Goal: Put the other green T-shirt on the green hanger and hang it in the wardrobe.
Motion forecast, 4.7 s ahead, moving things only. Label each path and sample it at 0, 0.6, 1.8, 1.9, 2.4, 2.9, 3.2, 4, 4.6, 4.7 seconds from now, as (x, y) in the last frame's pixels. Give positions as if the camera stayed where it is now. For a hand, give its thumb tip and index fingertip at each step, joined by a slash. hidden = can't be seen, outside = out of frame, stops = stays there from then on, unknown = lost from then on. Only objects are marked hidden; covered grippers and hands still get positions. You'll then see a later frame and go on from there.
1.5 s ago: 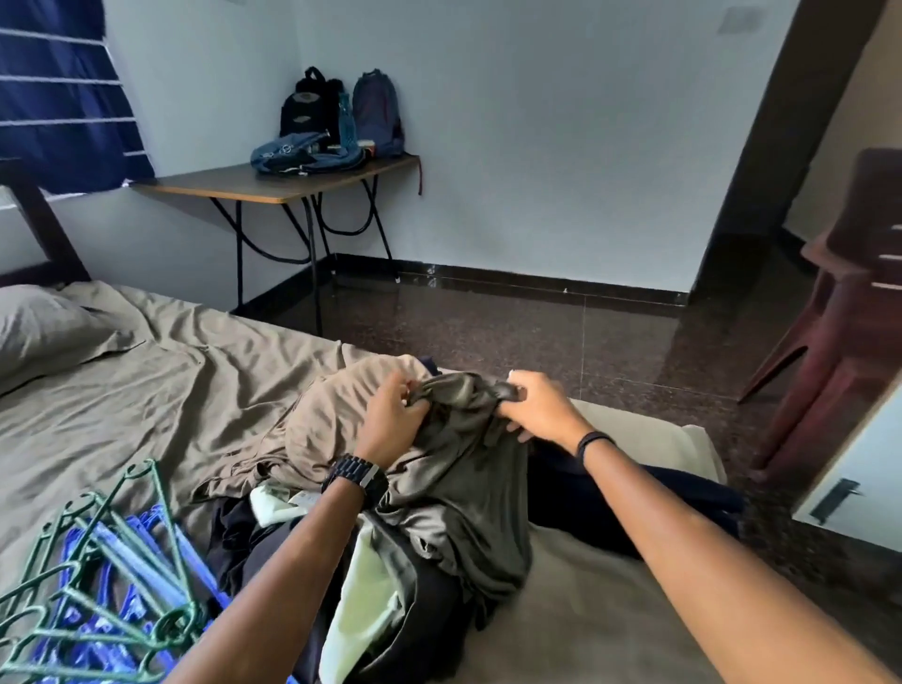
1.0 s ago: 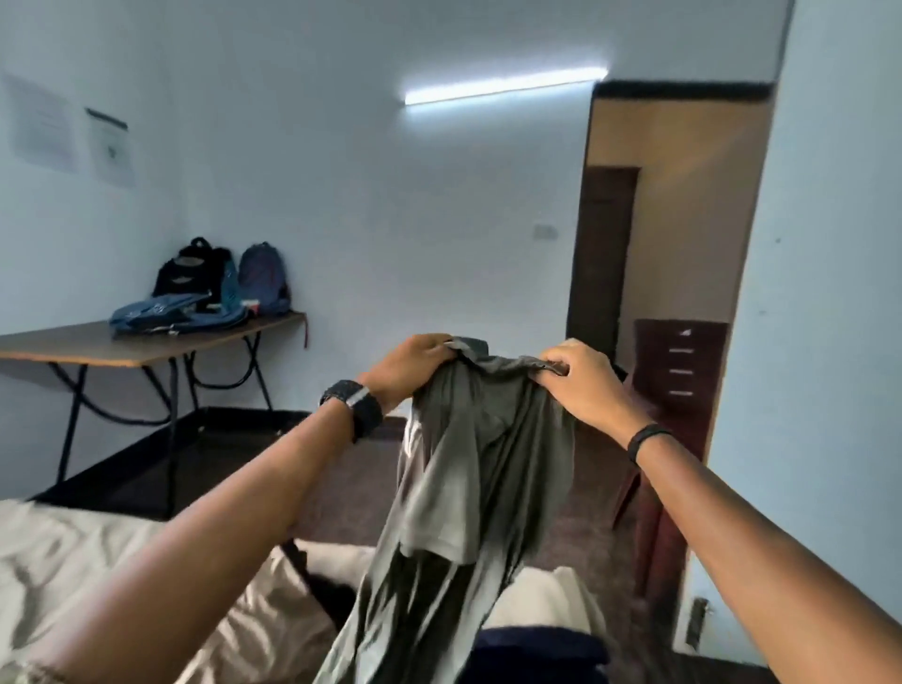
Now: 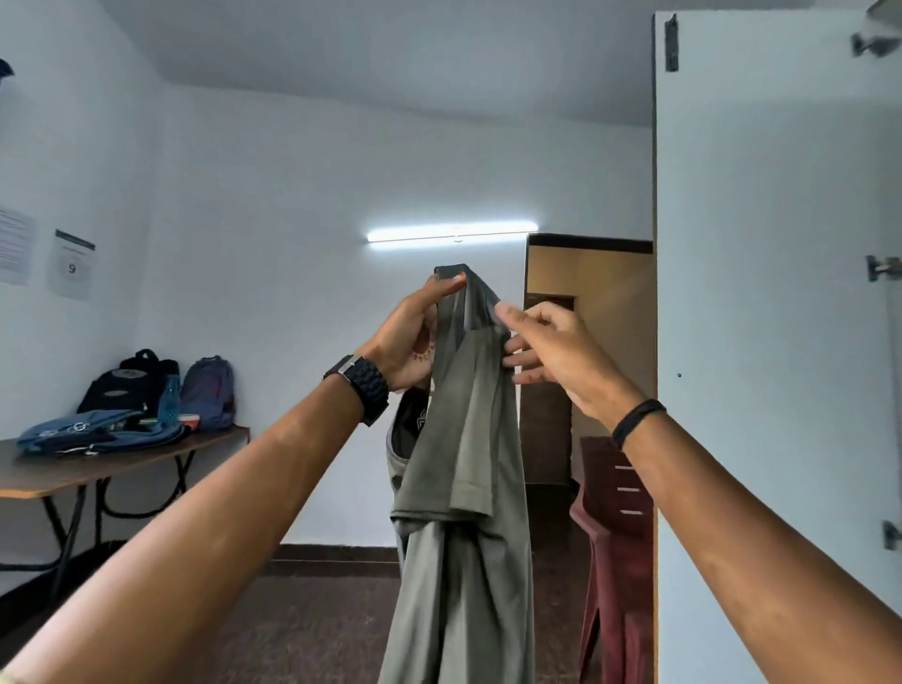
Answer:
green FINISH STRONG T-shirt: (462, 515) (471, 514) (532, 617) (514, 615) (458, 570) (394, 545) outside outside outside outside
left hand: (468, 282)/(480, 299) (476, 310)/(474, 306) (423, 517)/(440, 529) (402, 467)/(413, 479) (369, 398)/(358, 394) (299, 238)/(334, 251) (346, 521)/(342, 526) outside outside outside
right hand: (497, 307)/(504, 330) (513, 323)/(513, 343) (538, 366)/(537, 375) (544, 362)/(554, 376) (550, 329)/(554, 340) (582, 262)/(563, 274) (504, 502)/(505, 518) outside outside outside

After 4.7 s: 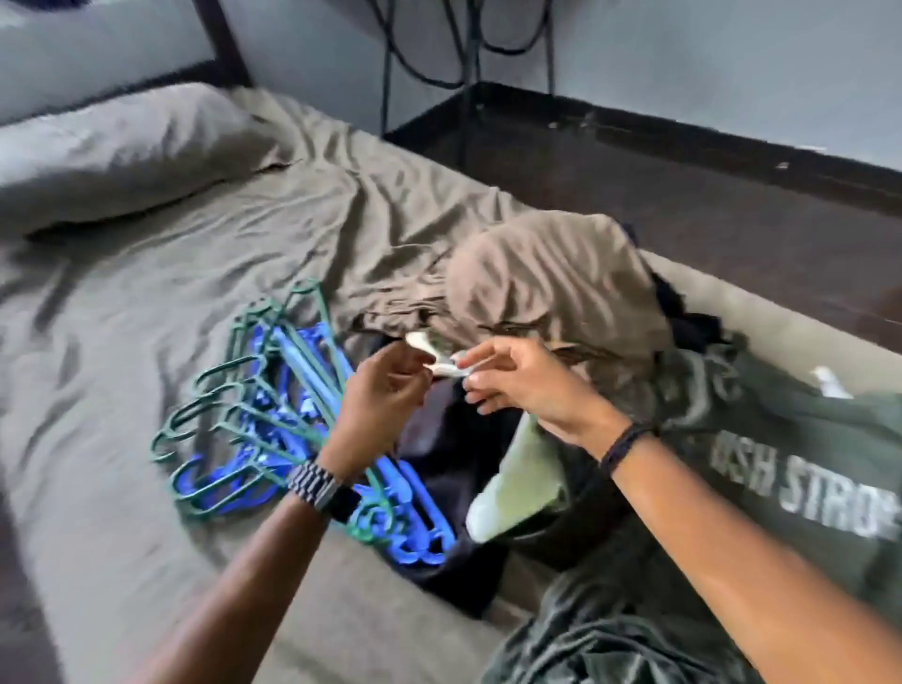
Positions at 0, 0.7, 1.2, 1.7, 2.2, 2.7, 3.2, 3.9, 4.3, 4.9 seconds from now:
green FINISH STRONG T-shirt: (733, 529) (733, 529) (733, 529) (733, 529) (733, 529) (733, 529) (736, 538) (748, 536) (753, 539) (758, 538)
green plastic hanger: (300, 374) (297, 374) (339, 358) (659, 237) outside outside outside outside outside outside
left hand: (434, 375)/(440, 368) (316, 425)/(283, 413) (361, 405)/(340, 405) (524, 352)/(546, 316) (787, 342)/(791, 335) (813, 349)/(833, 359) (749, 340)/(736, 343) (760, 333)/(761, 329) (763, 316)/(765, 316) (784, 317)/(797, 318)
right hand: (471, 383)/(463, 371) (351, 447)/(359, 433) (394, 460)/(383, 427) (582, 391)/(581, 352) outside outside outside outside outside outside

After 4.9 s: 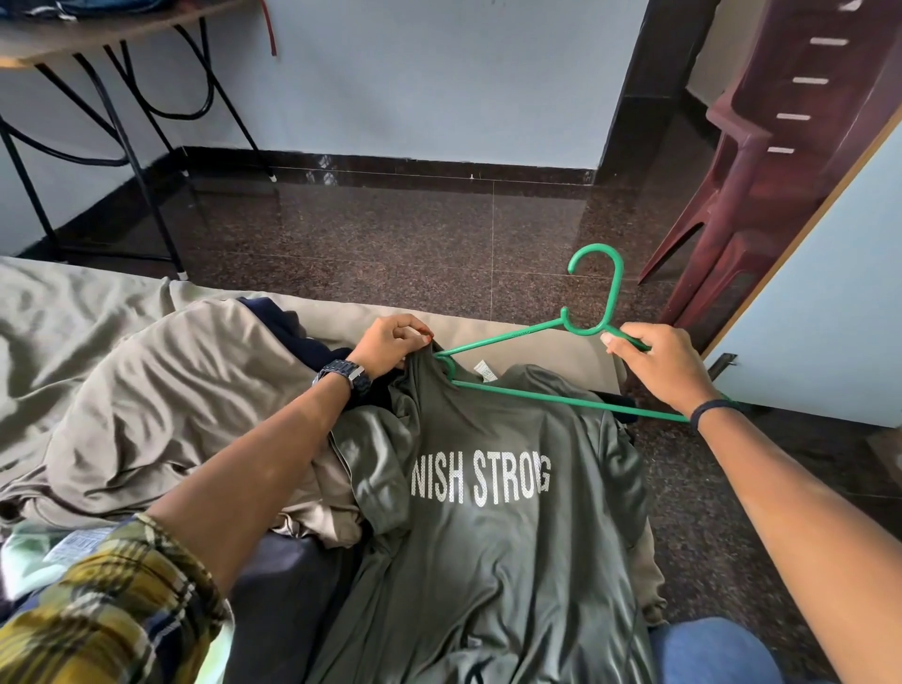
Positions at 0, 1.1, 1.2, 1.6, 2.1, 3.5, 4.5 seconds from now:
green FINISH STRONG T-shirt: (486, 529) (474, 518) (471, 523) (467, 534) (465, 531) (467, 523) (453, 523)
green plastic hanger: (581, 355) (504, 346) (495, 351) (466, 340) (422, 342) (390, 334) (374, 342)
left hand: (426, 338)/(431, 338) (475, 317)/(476, 314) (466, 323)/(466, 318) (419, 344)/(429, 338) (381, 337)/(387, 334) (346, 341)/(353, 338) (323, 349)/(349, 335)
right hand: (606, 334)/(615, 358) (531, 325)/(554, 351) (519, 329)/(544, 355) (491, 318)/(517, 345) (504, 390)/(477, 394) (545, 385)/(516, 381) (525, 376)/(524, 369)

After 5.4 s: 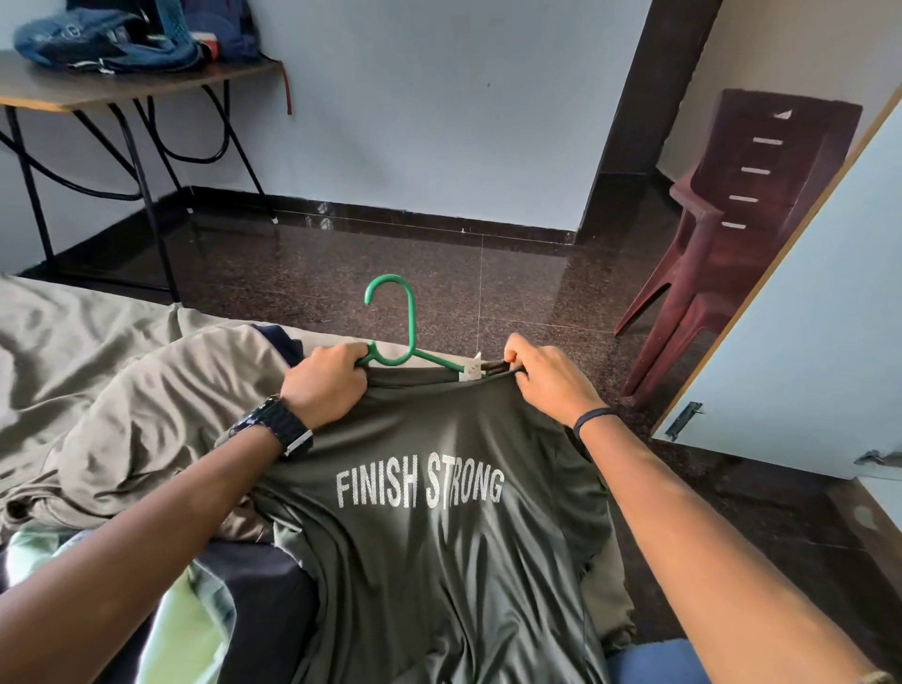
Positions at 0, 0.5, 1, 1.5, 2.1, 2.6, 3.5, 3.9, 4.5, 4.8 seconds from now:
green FINISH STRONG T-shirt: (437, 536) (442, 486) (496, 356) (757, 170) outside outside hidden hidden hidden hidden
green plastic hanger: (392, 369) (438, 300) (538, 117) outside outside outside hidden hidden hidden hidden
left hand: (350, 367)/(367, 369) (396, 288)/(416, 290) (490, 82)/(501, 86) outside unknown
right hand: (527, 368)/(511, 358) (523, 292)/(510, 276) (667, 144)/(710, 169) outside unknown

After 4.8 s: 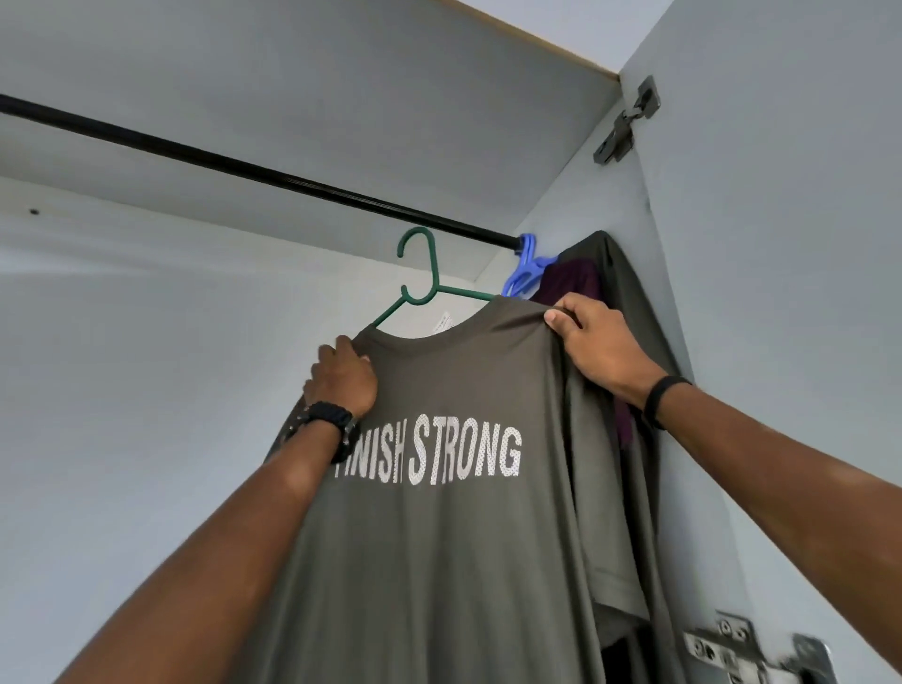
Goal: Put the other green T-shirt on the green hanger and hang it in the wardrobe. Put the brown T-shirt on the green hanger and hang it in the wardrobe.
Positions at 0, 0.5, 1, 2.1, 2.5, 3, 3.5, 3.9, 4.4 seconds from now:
green FINISH STRONG T-shirt: (444, 515) (499, 411) (503, 402) (523, 481) (523, 481) hidden hidden hidden hidden
green plastic hanger: (424, 306) (498, 269) (510, 281) (525, 303) hidden hidden hidden hidden hidden
left hand: (360, 357)/(346, 349) (504, 383)/(492, 366) (526, 390)/(515, 375) (490, 583)/(499, 536) unknown
right hand: (548, 309)/(551, 329) (563, 261)/(570, 266) (552, 264)/(561, 256) (554, 573)/(545, 542) unknown

